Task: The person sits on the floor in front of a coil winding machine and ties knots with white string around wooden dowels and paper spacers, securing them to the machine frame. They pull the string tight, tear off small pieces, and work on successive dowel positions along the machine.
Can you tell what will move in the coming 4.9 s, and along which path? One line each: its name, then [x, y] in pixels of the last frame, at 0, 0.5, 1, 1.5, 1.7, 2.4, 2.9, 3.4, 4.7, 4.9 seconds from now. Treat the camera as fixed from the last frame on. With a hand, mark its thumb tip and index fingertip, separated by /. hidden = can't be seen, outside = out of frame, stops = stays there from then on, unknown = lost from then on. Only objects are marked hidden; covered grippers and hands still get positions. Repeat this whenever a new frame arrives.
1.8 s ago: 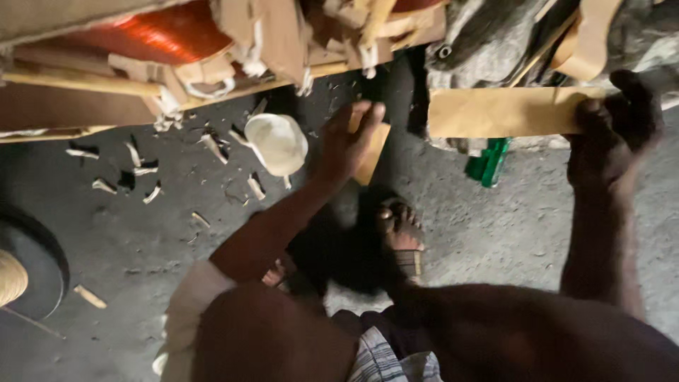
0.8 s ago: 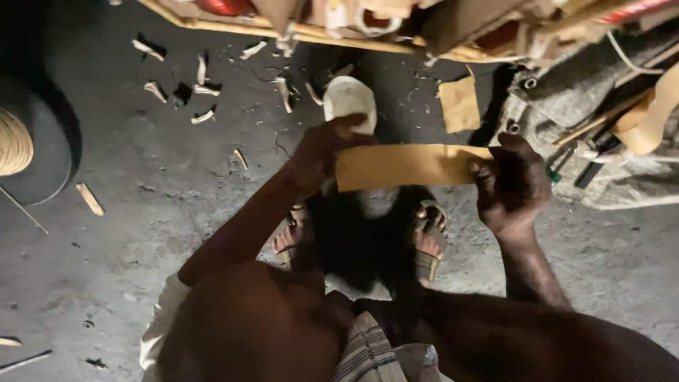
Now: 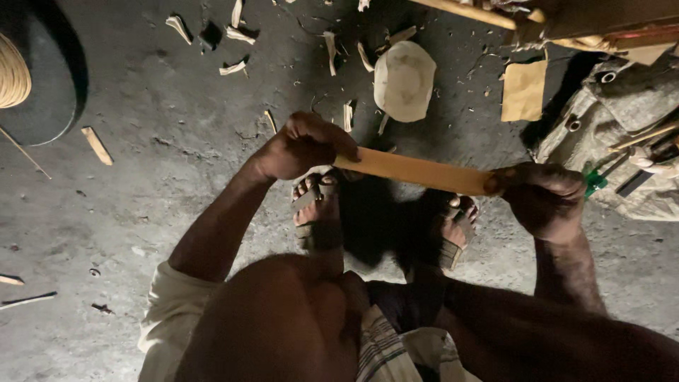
long tan paper strip: [419, 172] [422, 167] [423, 164] [418, 154] [413, 158] [415, 212] [448, 164] [426, 166] [364, 154] [365, 134]
left hand: [335, 153]/[350, 155] [333, 149]/[348, 147] [336, 146]/[353, 145] [367, 143]/[353, 145] [357, 158]/[338, 139] [283, 254]/[292, 246] [444, 148]/[456, 126] [426, 151]/[423, 151] [359, 138]/[366, 128] [365, 130]/[368, 118]
right hand: [513, 189]/[513, 182] [504, 187]/[510, 178] [501, 188]/[509, 180] [482, 159]/[523, 125] [469, 158]/[544, 116] [470, 201]/[484, 171] [468, 157]/[501, 107] [462, 146]/[490, 98] [414, 125]/[417, 115] [411, 122]/[414, 114]

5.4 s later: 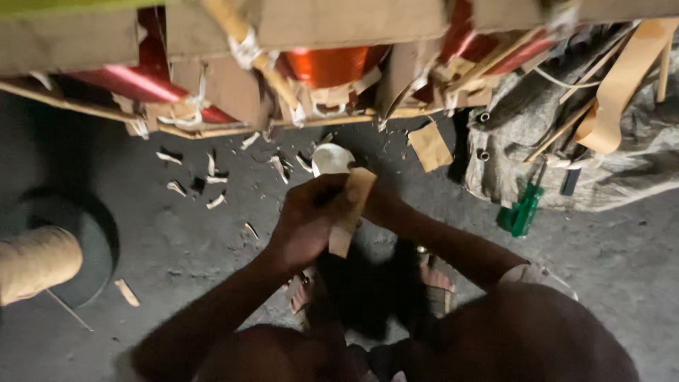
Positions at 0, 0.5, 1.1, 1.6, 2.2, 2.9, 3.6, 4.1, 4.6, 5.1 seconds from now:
long tan paper strip: [350, 210] [439, 165] [482, 172] [461, 174] [488, 115] [473, 48] [518, 40] [530, 57] [545, 50] [514, 67]
left hand: [352, 195]/[357, 191] [454, 138]/[454, 127] [480, 179]/[486, 169] [460, 173]/[475, 158] [488, 135]/[483, 104] [485, 78]/[469, 51] [484, 64]/[487, 38] [483, 82]/[478, 56] [506, 52]/[487, 23] [495, 63]/[494, 31]
right hand: [345, 200]/[339, 185] [468, 167]/[499, 139] [510, 139]/[517, 116] [517, 182]/[515, 172] [504, 138]/[501, 115] [516, 60]/[515, 47] [528, 62]/[539, 45] [528, 82]/[538, 48] [558, 64]/[568, 56] [522, 118]/[534, 117]

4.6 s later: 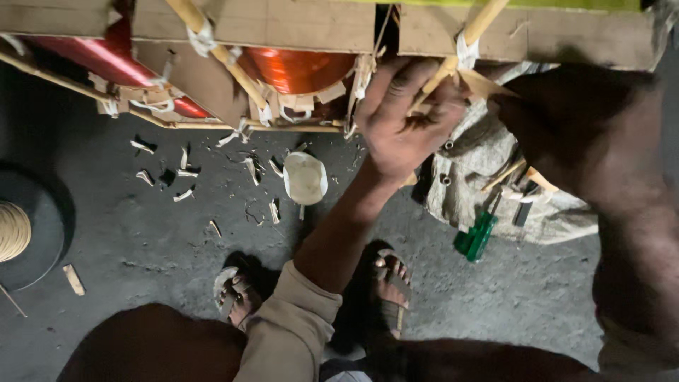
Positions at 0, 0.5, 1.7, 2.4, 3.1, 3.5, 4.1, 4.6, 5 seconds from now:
long tan paper strip: [484, 87] [458, 98] [364, 109] [349, 96] [420, 71] [445, 60] [471, 54] [502, 71] [502, 96]
left hand: [455, 85]/[435, 58] [447, 95]/[443, 65] [420, 78]/[419, 72] [409, 112]/[392, 49] [434, 79]/[412, 54] [441, 76]/[410, 4] [476, 88]/outside [473, 71]/outside [479, 77]/[457, 19]
right hand: [493, 100]/[503, 95] [460, 142]/[470, 142] [439, 86]/[482, 93] [416, 74]/[448, 95] [465, 92]/[494, 99] [457, 75]/[471, 73] [482, 81]/[500, 84] [500, 94]/[527, 19] [501, 150]/[522, 90]

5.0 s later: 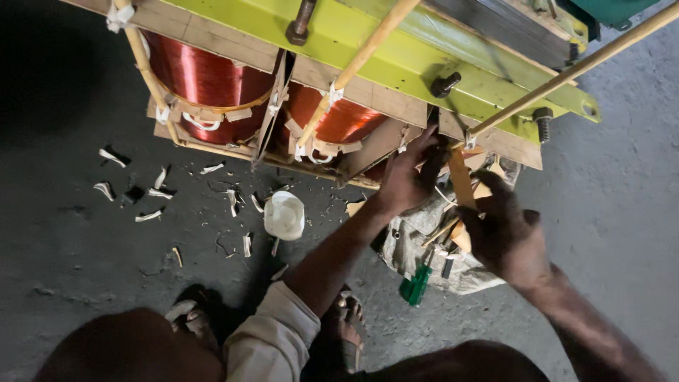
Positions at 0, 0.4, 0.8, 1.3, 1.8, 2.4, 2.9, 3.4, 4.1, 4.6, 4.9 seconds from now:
long tan paper strip: [462, 178] [448, 154] [419, 143] [408, 147] [405, 147] [421, 151] [433, 154] [436, 148] [441, 159] [471, 175] [460, 176]
left hand: [440, 165]/[433, 127] [436, 173]/[436, 149] [432, 152]/[439, 150] [426, 144]/[430, 141] [437, 182]/[414, 133] [450, 161]/[440, 145] [434, 164]/[413, 114] [419, 175]/[420, 125] [409, 168]/[413, 146] [429, 150]/[426, 134] [431, 157]/[434, 148]
right hand: [465, 211]/[483, 176] [420, 197]/[423, 168] [451, 169]/[489, 150] [442, 154]/[489, 137] [440, 155]/[479, 147] [430, 190]/[482, 171] [440, 161]/[488, 153] [446, 155]/[497, 149] [450, 163]/[503, 165] [458, 188]/[506, 174] [460, 182]/[518, 179]

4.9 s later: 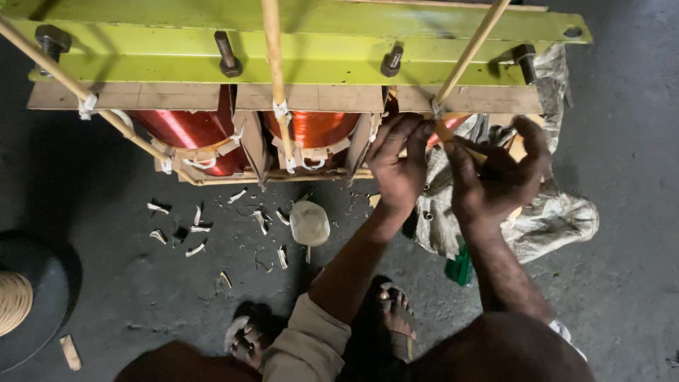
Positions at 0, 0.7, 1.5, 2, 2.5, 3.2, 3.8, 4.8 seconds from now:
long tan paper strip: [456, 142] [393, 128] [394, 107] [399, 120] [405, 132] [420, 138] [424, 148] [399, 136]
left hand: [423, 131]/[420, 121] [414, 128]/[417, 124] [394, 147]/[382, 133] [452, 161]/[381, 106] [407, 140]/[391, 130] [394, 153]/[385, 111] [395, 125]/[388, 104] [379, 130]/[385, 134]
right hand: [456, 148]/[520, 127] [439, 152]/[492, 126] [414, 126]/[457, 112] [414, 135]/[455, 121] [407, 168]/[443, 142] [407, 167]/[460, 135] [420, 152]/[451, 150] [400, 148]/[432, 125]

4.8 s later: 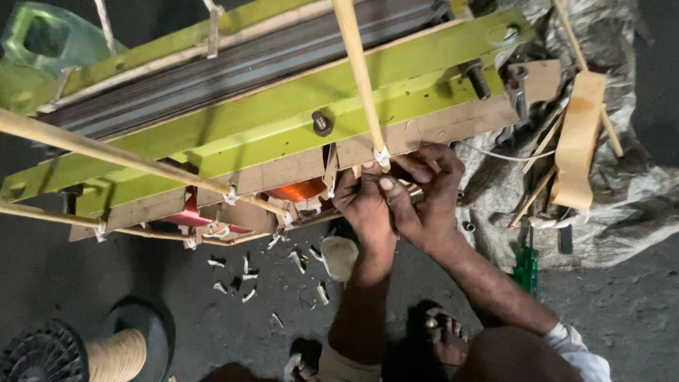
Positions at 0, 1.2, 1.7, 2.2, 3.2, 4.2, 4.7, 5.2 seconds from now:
long tan paper strip: [384, 168] [375, 171] [366, 168] [364, 171] [386, 166] [397, 164] [394, 163] [390, 165]
left hand: [368, 164]/[376, 165] [395, 208]/[356, 168] [388, 194]/[344, 169] [365, 183]/[353, 175] [383, 177]/[360, 165] [399, 184]/[379, 162] [394, 177]/[379, 168] [388, 177]/[376, 166]
right hand: [385, 182]/[405, 156] [370, 188]/[399, 176] [383, 206]/[400, 174] [389, 190]/[419, 165] [395, 176]/[431, 152] [334, 287]/[325, 266] [337, 287]/[329, 265] [339, 286]/[332, 263]

